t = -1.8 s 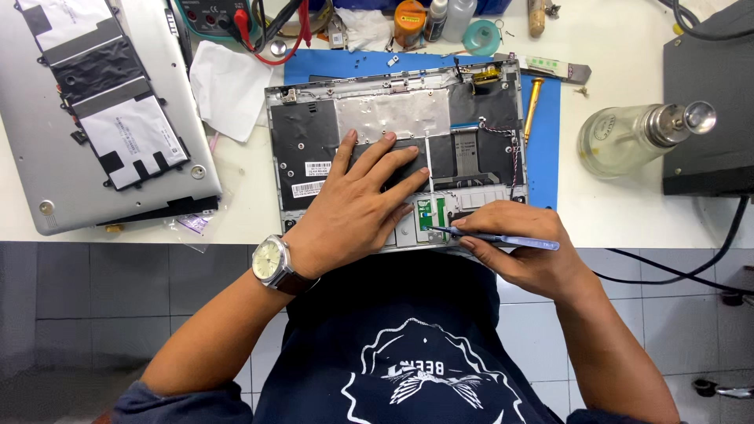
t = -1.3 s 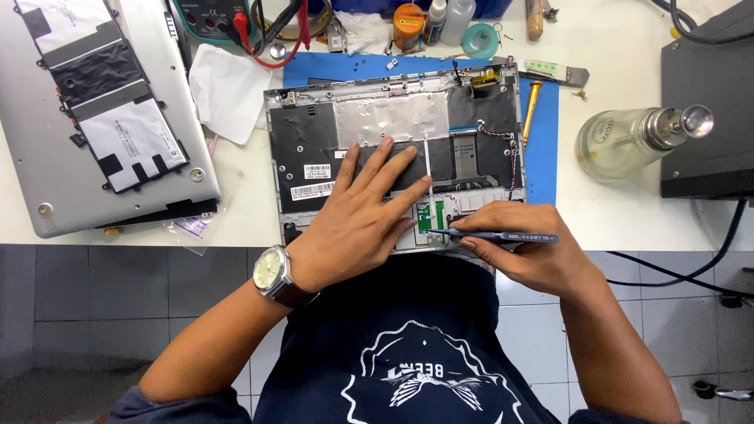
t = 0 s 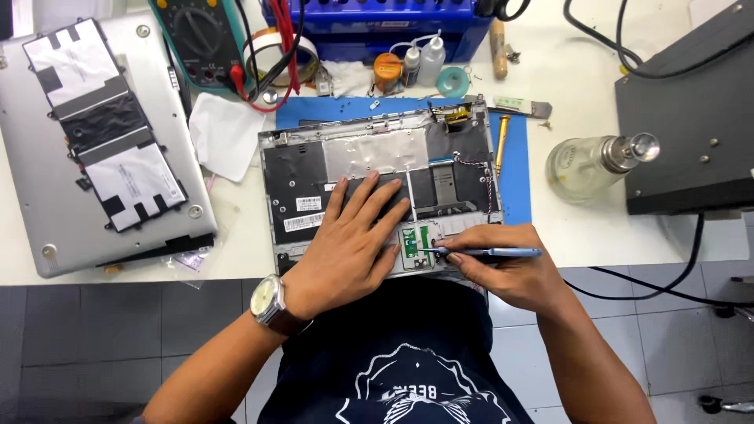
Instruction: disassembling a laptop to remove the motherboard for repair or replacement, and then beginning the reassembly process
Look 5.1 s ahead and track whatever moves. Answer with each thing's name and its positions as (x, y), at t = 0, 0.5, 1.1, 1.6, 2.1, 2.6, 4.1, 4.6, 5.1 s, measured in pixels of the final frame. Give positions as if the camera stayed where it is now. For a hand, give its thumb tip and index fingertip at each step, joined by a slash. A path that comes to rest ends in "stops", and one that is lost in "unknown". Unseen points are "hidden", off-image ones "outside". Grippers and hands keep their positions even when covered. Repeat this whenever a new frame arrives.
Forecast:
blue metal tweezers: (481, 251) (491, 168) (435, 112) (431, 89) (427, 84) (432, 76) (483, 99) (488, 243) (467, 277)
left hand: (397, 247)/(408, 204) (397, 238)/(402, 186) (397, 232)/(397, 178) (392, 221)/(391, 163) (397, 225)/(394, 165) (395, 222)/(391, 164) (373, 129)/(373, 91) (389, 234)/(406, 209) (389, 246)/(414, 214)
right hand: (454, 258)/(440, 244) (457, 169)/(453, 158) (405, 105)/(405, 87) (406, 82)/(407, 71) (403, 80)/(404, 69) (406, 75)/(409, 63) (442, 98)/(445, 82) (446, 239)/(453, 232) (432, 264)/(433, 262)

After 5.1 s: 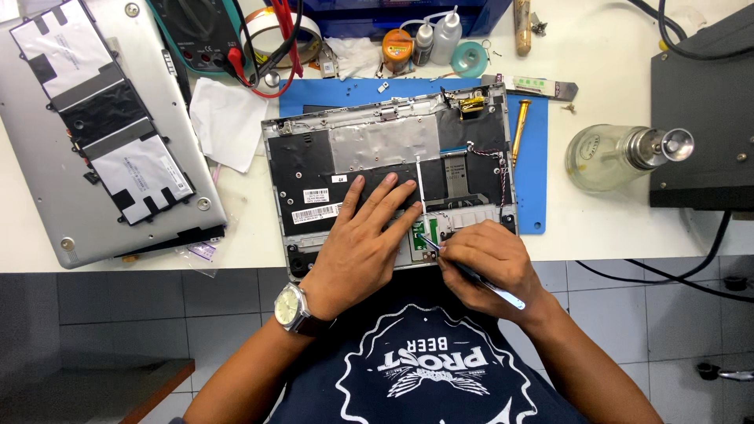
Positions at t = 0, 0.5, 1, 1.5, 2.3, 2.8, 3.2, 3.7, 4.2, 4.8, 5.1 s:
blue metal tweezers: (474, 274) (472, 274) (472, 274) (478, 278) (463, 293) (462, 290) (470, 288) (479, 283) (485, 283) (527, 274) (535, 254)
left hand: (396, 238)/(421, 207) (396, 229)/(411, 195) (398, 229)/(409, 195) (398, 227)/(409, 195) (402, 231)/(411, 197) (399, 230)/(412, 197) (399, 230)/(411, 198) (423, 236)/(422, 233) (421, 235)/(418, 237) (419, 247)/(417, 237) (432, 259)/(434, 229)
right hand: (438, 259)/(439, 259) (438, 258)/(439, 257) (439, 257)/(438, 260) (444, 262)/(445, 259) (438, 272)/(436, 270) (439, 273)/(435, 269) (444, 270)/(441, 267) (446, 265)/(447, 263) (449, 269)/(455, 260) (489, 252)/(498, 244) (506, 241)/(514, 228)

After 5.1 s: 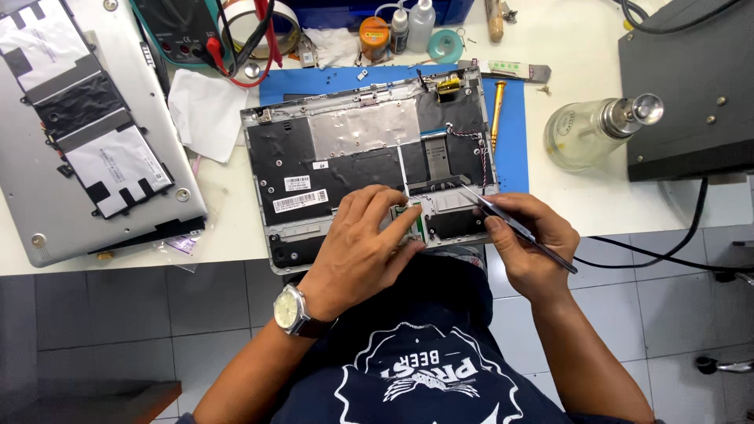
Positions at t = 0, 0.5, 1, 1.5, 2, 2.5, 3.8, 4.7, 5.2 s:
open laptop chassis: (372, 167) (371, 172) (368, 174) (368, 174) (368, 174) (368, 174) (363, 179) (387, 205) (400, 222)
blue metal tweezers: (518, 228) (574, 220) (528, 125) (497, 114) hidden hidden (473, 72) stops
gold screwdriver: (496, 115) (496, 115) (496, 115) (496, 115) (492, 102) (481, 97) (482, 77) (515, 84) (514, 97)
blue and black motherboard: hidden hidden hidden hidden hidden hidden hidden (345, 103) (383, 115)
left hand: (417, 240)/(418, 208) (440, 246)/(438, 211) (438, 252)/(437, 198) (440, 246)/(424, 179) (444, 260)/(438, 179) (438, 260)/(440, 186) (327, 166)/(265, 119) (328, 167)/(274, 120) (352, 139)/(361, 90)
right hand: (490, 219)/(497, 205) (508, 198)/(516, 181) (492, 140)/(565, 85) (505, 132)/(506, 122) (493, 120)/(493, 118) (473, 113)/(478, 99) (476, 90)/(484, 97) (492, 84)/(500, 93) (497, 100)/(493, 111)

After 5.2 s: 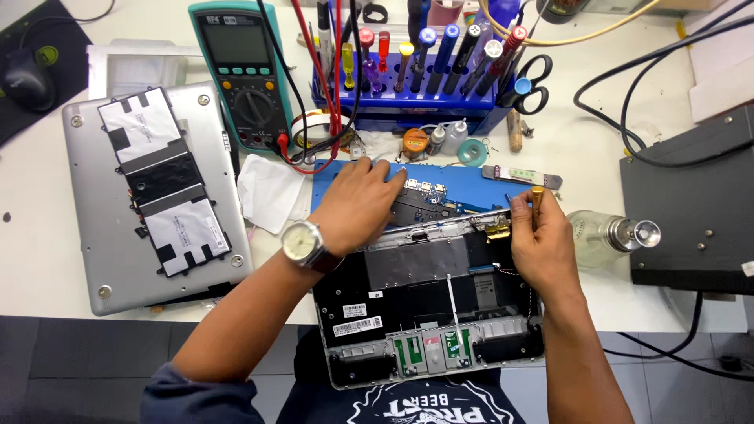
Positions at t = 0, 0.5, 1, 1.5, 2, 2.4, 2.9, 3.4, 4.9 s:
open laptop chassis: (426, 297) (422, 295) (423, 294) (373, 253) (363, 266) (365, 260) (391, 281) (403, 279) (403, 276)
gold screwdriver: (536, 204) (551, 202) (542, 183) (479, 157) (460, 169) (470, 163) (510, 194) (512, 200) (492, 193)
blue and black motherboard: (418, 200) (423, 194) (299, 225) (153, 184) (166, 181) (170, 177) (181, 193) stops
flat black and white laptop battery: (164, 180) (164, 180) (164, 180) (164, 180) (164, 180) (139, 175) (157, 184) stops
left hand: (387, 216)/(400, 176) (385, 199)/(375, 180) (234, 283)/(199, 247) (197, 244)/(112, 230) (197, 222)/(122, 216) (207, 215)/(125, 200) (312, 241)/(262, 204) (323, 238)/(293, 213) (391, 191)/(384, 187)
right hand: (519, 201)/(515, 208) (531, 194)/(518, 205) (522, 181)/(514, 190) (464, 153)/(456, 161) (446, 166)/(438, 176) (454, 160)/(446, 168) (495, 190)/(486, 198) (500, 195)/(489, 205) (488, 195)/(495, 208)

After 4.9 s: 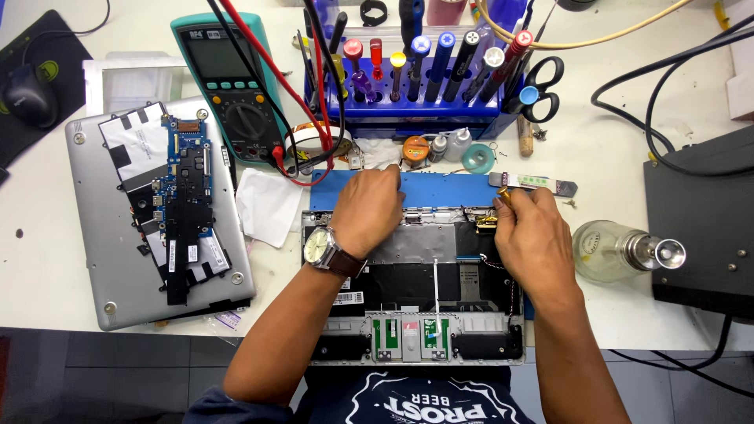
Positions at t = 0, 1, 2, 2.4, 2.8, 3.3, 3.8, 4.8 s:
gold screwdriver: (505, 198) (512, 203) (489, 226) (499, 225) (447, 231) (458, 181) (407, 178) (497, 274)
short black cable: hidden hidden hidden (440, 201) (413, 211) (389, 188) (383, 186) (380, 177)
left hand: (398, 197)/(391, 192) (452, 223)/(456, 184) (460, 217)/(452, 222) (436, 203)/(439, 205) (402, 221)/(404, 225) (373, 199)/(380, 195) (377, 242)/(366, 214) (428, 343)/(428, 278)
right hand: (501, 201)/(508, 213) (501, 201)/(506, 201) (487, 232)/(480, 214) (492, 230)/(489, 204) (424, 217)/(419, 213) (411, 185)/(412, 184) (404, 182)/(399, 173) (464, 276)/(467, 268)

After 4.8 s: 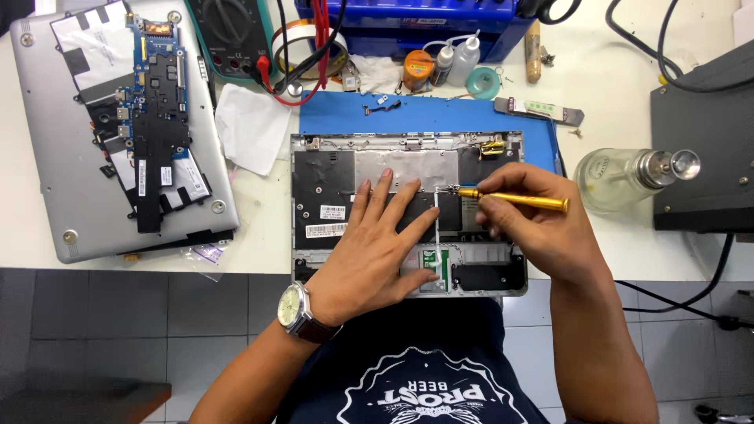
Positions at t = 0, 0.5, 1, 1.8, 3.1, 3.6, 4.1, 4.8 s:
gold screwdriver: (514, 198) (521, 237) (511, 273) (497, 276) (471, 279) (462, 284) hidden hidden
left hand: (435, 279)/(436, 211) (454, 291)/(458, 227) (454, 304)/(470, 241) (452, 304)/(471, 251) (449, 302)/(468, 248) (447, 300)/(470, 248) (439, 300)/(469, 251) (448, 297)/(476, 239)
right hand: (478, 201)/(480, 195) (492, 249)/(539, 175) (489, 291)/(520, 230) (478, 292)/(493, 245) (474, 291)/(458, 268) (468, 291)/(449, 270) (469, 297)/(454, 270) (466, 294)/(459, 266)

